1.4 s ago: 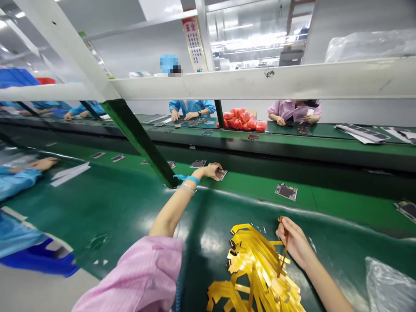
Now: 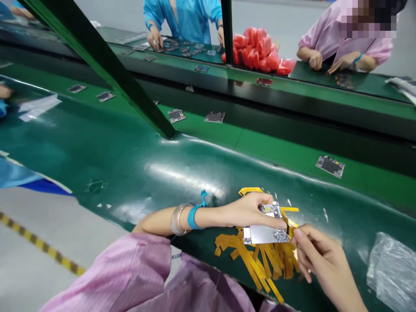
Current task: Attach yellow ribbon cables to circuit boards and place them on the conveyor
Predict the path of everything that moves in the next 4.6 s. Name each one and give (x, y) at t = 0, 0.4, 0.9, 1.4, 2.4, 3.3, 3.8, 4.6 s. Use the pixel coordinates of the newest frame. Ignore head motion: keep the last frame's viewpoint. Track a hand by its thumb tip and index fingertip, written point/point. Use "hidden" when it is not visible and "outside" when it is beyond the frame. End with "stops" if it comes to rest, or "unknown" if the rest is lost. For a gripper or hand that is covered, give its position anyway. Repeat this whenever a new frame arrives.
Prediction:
circuit board: (266, 225) (265, 236) (265, 240) (265, 231) (370, 169) stops
yellow ribbon cable: (292, 231) (286, 238) (280, 242) (279, 232) (361, 177) stops
circuit board: (177, 115) (177, 115) (177, 115) (177, 115) (198, 125) (280, 206) (279, 222) (262, 215)
yellow ribbon cable: hidden hidden hidden hidden hidden (322, 245) (326, 234) (312, 231)
left hand: (290, 230)/(278, 218) (285, 240)/(273, 228) (282, 243)/(269, 232) unknown
right hand: (296, 229)/(293, 249) (289, 239)/(295, 264) (283, 242)/(290, 268) (276, 236)/(275, 242) (282, 207)/(277, 207) (304, 202)/(303, 190) (299, 218)/(296, 217) (311, 222)/(302, 210)

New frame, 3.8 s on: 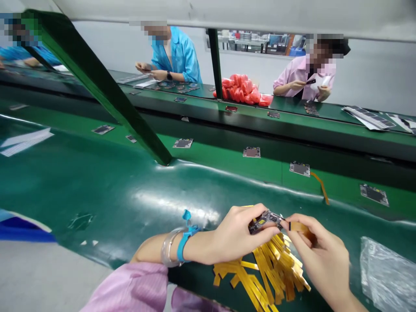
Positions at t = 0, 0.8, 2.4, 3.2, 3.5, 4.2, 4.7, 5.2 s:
circuit board: (266, 223) (253, 219) (250, 228) (289, 166) stops
yellow ribbon cable: (303, 231) (297, 233) (273, 227) (308, 178) stops
circuit board: (131, 139) (131, 139) (131, 139) (131, 139) (131, 139) (184, 148) (187, 146) (216, 144)
left hand: (275, 228)/(268, 228) (280, 223)/(269, 222) (273, 210)/(261, 229) (210, 156)/(208, 152) (215, 152)/(212, 143) (190, 149)/(190, 144) (180, 155)/(190, 145) (212, 160)/(211, 158)
right hand: (288, 226)/(286, 225) (297, 227)/(290, 219) (271, 233)/(268, 241) (288, 187)/(288, 184) (301, 212)/(298, 208) (301, 216)/(298, 213) (248, 219)/(247, 218) (250, 207)/(248, 213)

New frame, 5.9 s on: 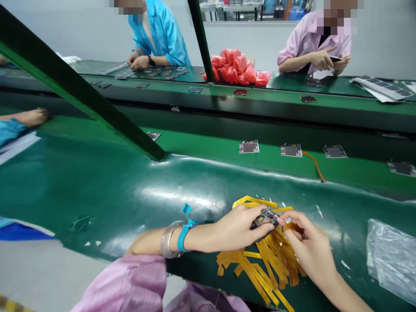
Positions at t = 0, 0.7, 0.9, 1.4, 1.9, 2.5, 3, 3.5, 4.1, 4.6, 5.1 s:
circuit board: (265, 219) (252, 237) (250, 240) (251, 241) (248, 240) (247, 235) (256, 226) (256, 225) (250, 245) (248, 254) (240, 259)
yellow ribbon cable: (291, 227) (275, 234) (275, 240) (274, 244) (273, 244) (272, 224) (271, 218) (276, 215) (279, 231) (277, 238) (268, 234)
left hand: (274, 225)/(267, 227) (274, 235)/(271, 235) (274, 238)/(268, 237) (273, 244)/(272, 240) (275, 245)/(266, 242) (271, 220)/(265, 228) (266, 228)/(269, 229) (266, 223)/(264, 227) (270, 229)/(265, 234) (270, 246)/(273, 236) (270, 250)/(260, 245)
right hand: (283, 225)/(277, 224) (279, 228)/(281, 247) (278, 233)/(280, 250) (276, 238)/(281, 257) (274, 238)/(278, 260) (280, 230)/(279, 224) (276, 229)/(274, 231) (276, 230)/(274, 228) (273, 231)/(273, 241) (271, 237)/(274, 252) (272, 236)/(274, 261)

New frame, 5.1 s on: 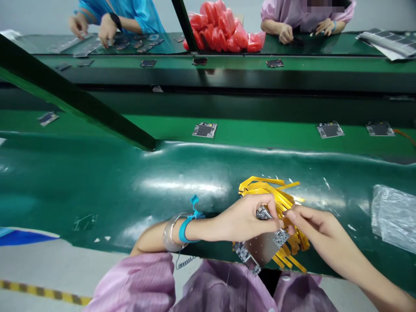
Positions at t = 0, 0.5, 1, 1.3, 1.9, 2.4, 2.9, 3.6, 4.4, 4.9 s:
circuit board: (261, 240) (252, 206) (317, 121) stops
yellow ribbon cable: (291, 212) (274, 192) (300, 128) (349, 137) stops
circuit board: (205, 130) (205, 130) (220, 131) (239, 130) (283, 190) (259, 174) (244, 185) (249, 205) stops
yellow ribbon cable: hidden hidden hidden hidden hidden hidden hidden (296, 237) (281, 217) (277, 211)
left hand: (286, 226)/(275, 222) (266, 171)/(263, 171) (218, 138)/(220, 123) (238, 132)/(232, 129) (273, 194)/(265, 186) (256, 156)/(259, 164) (258, 161)/(248, 169) (270, 202)/(273, 191) (267, 206)/(274, 194) (267, 209)/(269, 199)
right hand: (286, 212)/(290, 234) (273, 195)/(272, 192) (301, 134)/(308, 129) (296, 164)/(293, 160) (287, 184)/(290, 187) (276, 187)/(274, 186) (245, 193)/(247, 198) (282, 206)/(289, 215) (276, 208)/(285, 224) (272, 211)/(284, 231)

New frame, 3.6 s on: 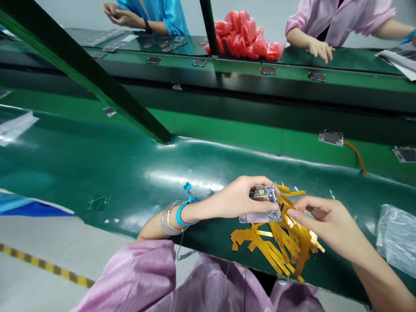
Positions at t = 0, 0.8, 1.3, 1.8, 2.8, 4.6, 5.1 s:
circuit board: (262, 205) (258, 205) (259, 205) (259, 205) (342, 131) stops
yellow ribbon cable: (302, 243) (288, 221) (284, 215) (288, 212) (367, 146) stops
left hand: (278, 206)/(280, 196) (273, 210)/(281, 200) (273, 213)/(276, 204) (281, 203)/(274, 202) (238, 148)/(241, 147) (246, 148)/(245, 149) (246, 148)/(245, 150)
right hand: (288, 212)/(294, 222) (282, 213)/(289, 231) (277, 215)/(288, 237) (286, 201)/(281, 225) (341, 149)/(345, 146) unknown

